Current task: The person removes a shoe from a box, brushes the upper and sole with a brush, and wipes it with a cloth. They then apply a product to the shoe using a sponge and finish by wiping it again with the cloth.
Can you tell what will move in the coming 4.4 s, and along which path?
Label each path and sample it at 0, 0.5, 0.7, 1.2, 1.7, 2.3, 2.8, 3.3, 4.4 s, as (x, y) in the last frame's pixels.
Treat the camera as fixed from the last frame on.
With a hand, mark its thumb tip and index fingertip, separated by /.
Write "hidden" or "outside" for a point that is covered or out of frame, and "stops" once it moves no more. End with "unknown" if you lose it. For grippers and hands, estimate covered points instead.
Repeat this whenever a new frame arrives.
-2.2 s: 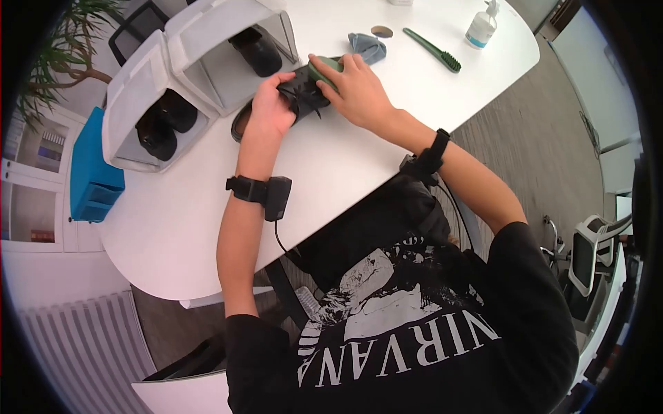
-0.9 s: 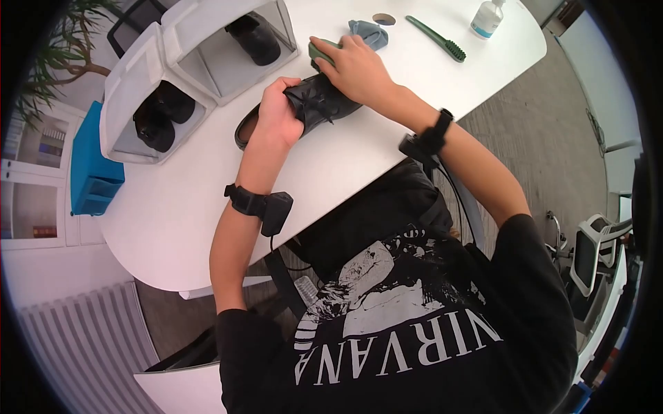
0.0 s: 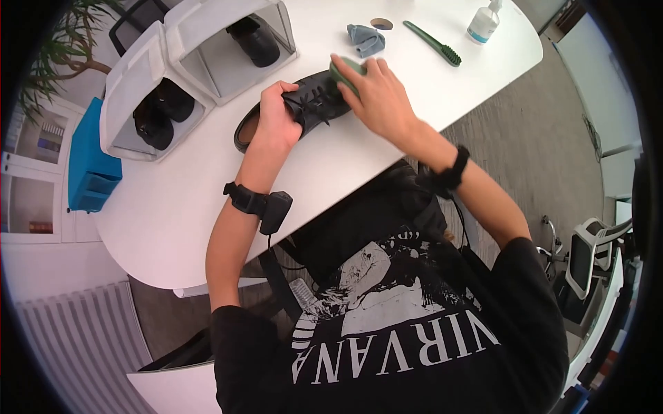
black leather lace-up shoe: (310, 101) (308, 100) (309, 96) (313, 88) (301, 102) (295, 117) (297, 117) (292, 125) (310, 114)
green oval shoe brush: (347, 72) (350, 61) (347, 49) (353, 61) (355, 79) (332, 102) (334, 98) (320, 114) (350, 97)
left hand: (293, 83)/(311, 81) (290, 82)/(302, 82) (289, 79)/(302, 79) (330, 93)/(329, 101) (297, 79)/(300, 80) (311, 76)/(317, 90) (313, 78)/(319, 94) (318, 82)/(322, 99) (317, 76)/(315, 93)
right hand: (343, 88)/(337, 60) (348, 70)/(342, 43) (343, 58)/(340, 33) (348, 71)/(344, 45) (360, 100)/(327, 70) (347, 110)/(305, 117) (357, 106)/(308, 112) (344, 120)/(294, 130) (362, 111)/(322, 100)

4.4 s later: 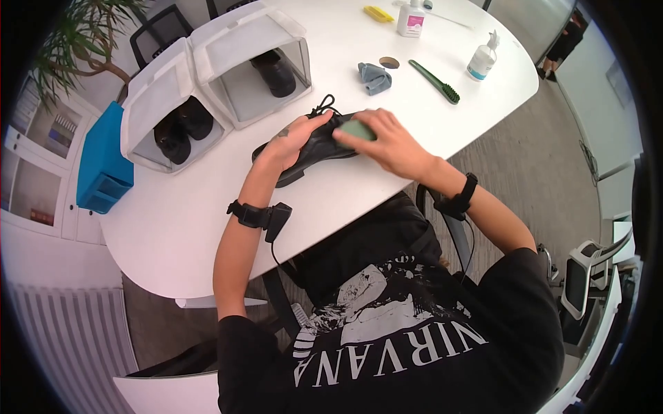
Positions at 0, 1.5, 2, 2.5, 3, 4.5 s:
black leather lace-up shoe: (320, 145) (326, 144) (327, 145) (321, 144) (322, 143) (330, 130)
green oval shoe brush: (357, 131) (392, 133) (365, 143) (349, 144) (354, 139) (322, 157)
right hand: (366, 145)/(333, 133) (390, 143)/(377, 116) (376, 156)/(354, 130) (363, 150)/(330, 141) (369, 145)/(337, 133) (324, 181)/(290, 188)

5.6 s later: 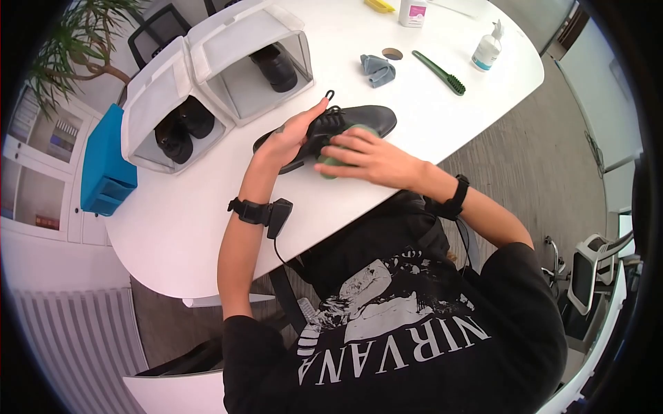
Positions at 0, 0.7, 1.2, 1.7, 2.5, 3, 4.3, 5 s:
black leather lace-up shoe: (329, 127) (329, 137) (335, 135) (333, 148) (328, 163) (330, 164) (335, 143) (334, 139)
green oval shoe brush: (344, 150) (372, 134) (377, 116) (360, 117) (309, 150) (309, 153) (329, 116) (346, 103)
left hand: (325, 97)/(341, 115) (339, 109)/(337, 130) (333, 161)/(315, 150) (322, 121)/(334, 134) (304, 110)/(324, 113) (303, 107)/(325, 111) (317, 124)/(331, 131) (321, 121)/(334, 129)
right hand: (354, 165)/(317, 164) (386, 145)/(357, 128) (385, 134)/(363, 104) (376, 133)/(337, 111) (323, 157)/(284, 155) (327, 162)/(283, 162) (344, 125)/(304, 118) (356, 119)/(317, 105)

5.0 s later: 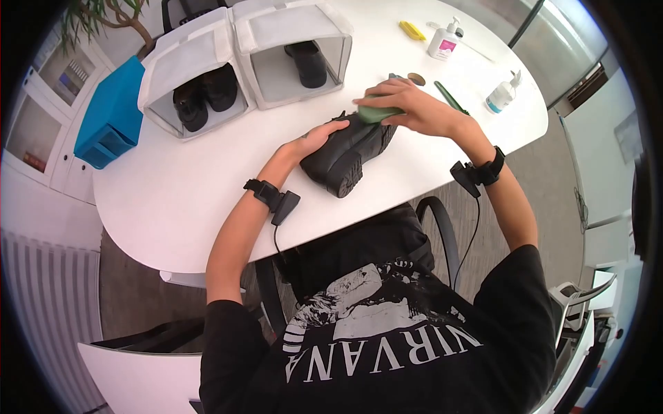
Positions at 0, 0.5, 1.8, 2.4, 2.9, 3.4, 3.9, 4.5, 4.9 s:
black leather lace-up shoe: (353, 143) (368, 122) (345, 147) (363, 137) (362, 134) (358, 135) (367, 120) (366, 119) (356, 150)
green oval shoe brush: (379, 111) (324, 169) (364, 154) (345, 197) (347, 200) (376, 167) (347, 167) (343, 171) (368, 126)
left hand: (346, 122)/(353, 134) (342, 123)/(355, 133) (359, 120)/(373, 133) (364, 117)/(370, 132) (362, 114)/(368, 130) (358, 117)/(370, 133) (363, 117)/(369, 138) (360, 104)/(371, 132) (350, 95)/(371, 116)
right hand: (384, 127)/(354, 105) (344, 178)/(306, 175) (385, 166)/(343, 159) (350, 220)/(318, 222) (354, 224)/(324, 229) (382, 187)/(351, 184) (363, 182)/(323, 180) (372, 178)/(327, 179) (378, 139)/(352, 119)

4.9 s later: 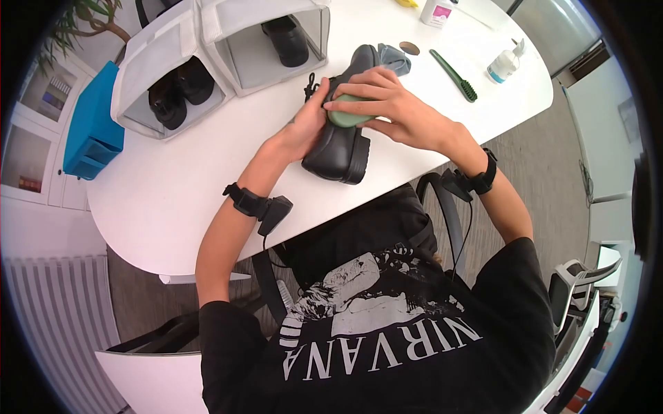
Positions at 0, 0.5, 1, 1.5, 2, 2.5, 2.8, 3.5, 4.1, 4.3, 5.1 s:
black leather lace-up shoe: (342, 135) (345, 120) (339, 120) (342, 125) (325, 104) (307, 107) (369, 99) (331, 109) (345, 106) (369, 104) (359, 98)
green oval shoe brush: (350, 110) (379, 54) (360, 92) (376, 99) (354, 108) (330, 96) (287, 97) (343, 90) (391, 97) (303, 80) (256, 110)
left hand: (329, 75)/(358, 95) (356, 104)/(351, 113) (335, 127)/(297, 125) (350, 110)/(325, 118) (360, 134)/(348, 129) (358, 134)/(342, 136) (353, 135)/(346, 111) (357, 133)/(338, 137) (358, 131)/(345, 131) (358, 128)/(344, 121) (343, 129)/(338, 102)
right hand: (364, 123)/(330, 105) (374, 58)/(364, 32) (360, 100)/(352, 81) (373, 113)/(366, 88) (358, 127)/(334, 102) (338, 116)/(310, 94) (293, 115)/(269, 99) (350, 110)/(320, 86) (391, 118)/(375, 92) (305, 101)/(284, 85) (267, 129)/(247, 121)

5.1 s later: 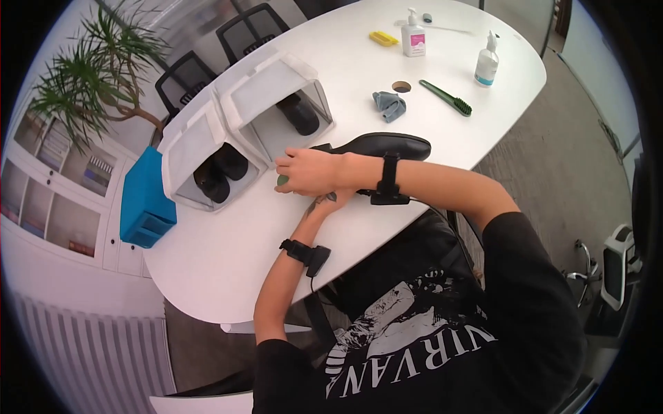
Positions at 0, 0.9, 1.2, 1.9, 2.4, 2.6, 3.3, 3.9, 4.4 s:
black leather lace-up shoe: (368, 148) (376, 146) (357, 158) (362, 159) (363, 156) (363, 154) (363, 154) (363, 154) (348, 159)
green oval shoe brush: (285, 178) (303, 162) (395, 143) (413, 142) (405, 126) (375, 120) (406, 119) (405, 123) (356, 138)
left hand: (361, 178)/(352, 156) (361, 184)/(352, 164) (368, 177)/(359, 183) (370, 179)/(359, 185) (365, 172)/(358, 174) (363, 172)/(354, 169) (365, 171)/(356, 170) (367, 173)/(358, 172) (366, 172)/(361, 167)
right hand: (297, 192)/(280, 189) (313, 177)/(293, 169) (397, 159)/(373, 145) (410, 156)/(393, 136) (401, 135)/(383, 116) (374, 132)/(354, 116) (404, 129)/(383, 115) (404, 134)/(385, 118) (363, 155)/(339, 143)

